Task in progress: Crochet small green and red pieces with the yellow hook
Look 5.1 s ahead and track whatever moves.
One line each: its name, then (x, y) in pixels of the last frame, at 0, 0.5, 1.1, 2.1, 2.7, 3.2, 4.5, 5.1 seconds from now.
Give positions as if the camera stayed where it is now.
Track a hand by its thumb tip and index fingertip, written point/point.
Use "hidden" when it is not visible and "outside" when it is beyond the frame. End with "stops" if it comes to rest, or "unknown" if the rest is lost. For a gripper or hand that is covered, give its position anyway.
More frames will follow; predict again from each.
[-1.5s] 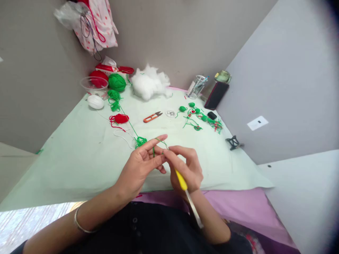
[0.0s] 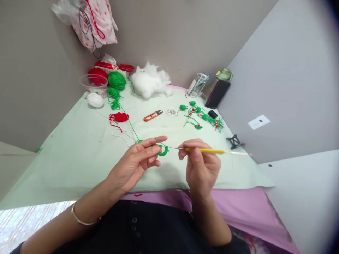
yellow crochet hook: (206, 150) (200, 147) (200, 146) (201, 149) (198, 154) (183, 186) (193, 146) (184, 183)
small green crochet ring: (164, 150) (164, 153) (167, 158) (167, 157) (168, 159) (164, 152) (168, 160) (166, 153)
left hand: (165, 149)/(168, 139) (167, 151)/(170, 136) (168, 153)/(169, 140) (168, 153)/(169, 139) (172, 158)/(174, 141) (167, 152)/(168, 137) stops
right hand: (190, 148)/(181, 146) (191, 144)/(183, 144) (191, 147)/(181, 150) (189, 147)/(181, 147) (182, 152)/(174, 151) (169, 163)/(162, 159) (187, 147)/(179, 154) (169, 161)/(161, 157)

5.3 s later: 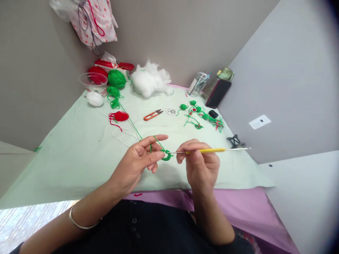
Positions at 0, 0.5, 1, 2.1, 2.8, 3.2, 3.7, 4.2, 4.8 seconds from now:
yellow crochet hook: (206, 151) (205, 146) (200, 149) (203, 151) (205, 179) (178, 194) (196, 168) (177, 183) (199, 153)
small green crochet ring: (166, 155) (165, 155) (165, 153) (169, 156) (166, 155) (163, 147) (162, 147) (166, 148) (167, 151)
left hand: (169, 152)/(168, 137) (166, 150)/(169, 141) (169, 153)/(169, 141) (170, 152)/(169, 139) (167, 152)/(166, 141) (161, 147)/(164, 141) (164, 144)/(161, 135) (167, 146)/(164, 130) (172, 154)/(173, 139)
right hand: (192, 151)/(180, 150) (196, 145)/(186, 147) (189, 148)/(182, 149) (193, 148)/(184, 150) (181, 165)/(172, 160) (164, 166)/(158, 161) (173, 157)/(170, 153) (166, 161)/(162, 156) (183, 150)/(176, 149)

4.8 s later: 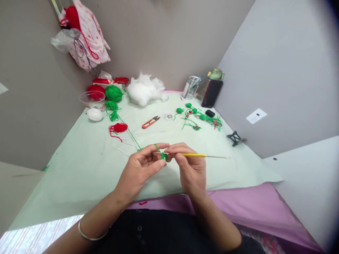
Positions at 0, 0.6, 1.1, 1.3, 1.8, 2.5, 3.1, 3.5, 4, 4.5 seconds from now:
yellow crochet hook: (192, 155) (197, 147) (178, 181) (199, 159) (195, 148) (188, 147) (165, 142) (143, 145) (142, 143) (144, 146)
orange thread snips: (151, 122) (151, 122) (151, 122) (151, 122) (151, 122) (151, 122) (154, 120) (167, 135) (171, 124) (159, 129)
small green crochet ring: (164, 157) (163, 163) (160, 158) (159, 156) (160, 155) (160, 156) (149, 134) (147, 132) hidden hidden
left hand: (167, 159)/(168, 145) (167, 163)/(171, 145) (167, 154)/(163, 138) (164, 152)/(164, 142) (164, 151)/(161, 136) (165, 152)/(163, 146) (154, 125)/(149, 128) (151, 131)/(155, 120) (148, 129)/(151, 118) (152, 133)/(155, 126)
right hand: (177, 154)/(170, 154) (190, 145)/(184, 149) (166, 164)/(159, 157) (179, 155)/(174, 150) (184, 145)/(179, 146) (177, 146)/(172, 148) (148, 129)/(149, 129) (166, 130)/(164, 127) (173, 122)/(168, 122) (155, 129)/(156, 128)

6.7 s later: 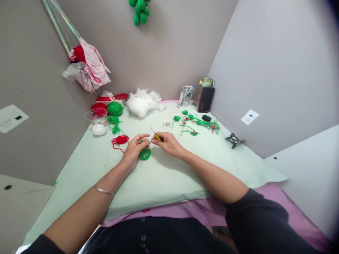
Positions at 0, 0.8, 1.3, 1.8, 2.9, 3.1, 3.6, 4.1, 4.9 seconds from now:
orange thread snips: (162, 139) (160, 139) (162, 134) (155, 141) hidden hidden hidden hidden (172, 127)
small green crochet ring: (146, 142) (149, 147) (146, 142) (150, 146) (146, 139) (148, 140) (148, 140) (148, 140) (168, 130)
left hand: (153, 141)/(150, 136) (154, 144)/(149, 147) (149, 137)/(147, 139) (153, 141)/(151, 143) (150, 139)/(145, 138) (151, 140)/(146, 139) (150, 140)/(147, 140) (151, 140)/(147, 140) (145, 135)/(143, 137)
right hand: (151, 141)/(155, 145) (154, 139)/(160, 143) (158, 135)/(155, 136) (151, 141)/(152, 145) (152, 135)/(152, 144) (151, 137)/(153, 147) (150, 137)/(153, 146) (151, 137)/(155, 146) (167, 126)/(169, 127)

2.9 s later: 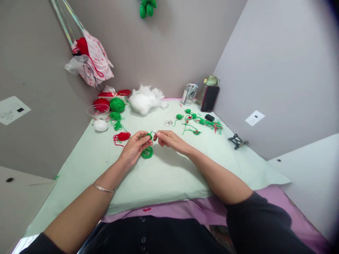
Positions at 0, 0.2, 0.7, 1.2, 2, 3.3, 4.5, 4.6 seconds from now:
orange thread snips: hidden hidden hidden hidden (176, 125) (180, 132) stops
small green crochet ring: (149, 136) (151, 137) (151, 137) (152, 138) (171, 128) hidden (173, 128) (173, 128)
loose bundle of green yarn: (147, 152) (147, 152) (147, 152) (147, 152) (147, 152) (154, 135) (123, 135) (121, 135)
left hand: (153, 137)/(148, 135) (154, 137)/(149, 136) (154, 137)/(150, 137) (155, 138)/(151, 137) (148, 132)/(146, 134) (68, 107)/(67, 115) (48, 176)/(66, 196) (68, 169)/(76, 194)
right hand: (155, 133)/(155, 142) (155, 134)/(156, 144) (154, 135)/(156, 144) (154, 135)/(158, 144) (170, 124)/(172, 126) (159, 132)/(159, 130) (156, 140)/(154, 141) (157, 139)/(153, 139)

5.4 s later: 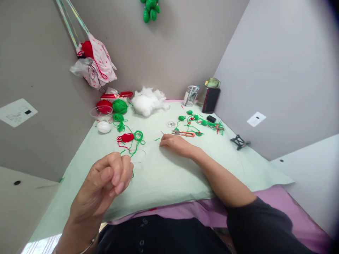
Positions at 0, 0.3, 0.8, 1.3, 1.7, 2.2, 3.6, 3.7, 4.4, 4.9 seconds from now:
yellow crochet hook: (170, 140) (170, 140) (170, 140) (170, 140) (168, 138) (176, 132) (169, 160) (172, 154) (177, 154) (178, 151)
left hand: (112, 165)/(113, 186) (120, 161)/(120, 180) (134, 159)/(130, 175) (136, 159)/(132, 176) (138, 159)/(133, 176) (127, 142)/(150, 140) (148, 154)/(147, 154) (149, 155)/(148, 154) (158, 164)/(157, 163) (166, 167)/(163, 165)
right hand: (165, 145)/(161, 147) (166, 145)/(163, 146) (160, 149)/(154, 149) (161, 149)/(154, 149) (169, 140)/(166, 139) (174, 129)/(169, 128) (169, 146)/(160, 158) (174, 143)/(164, 153) (179, 148)/(169, 152) (175, 151)/(194, 134)

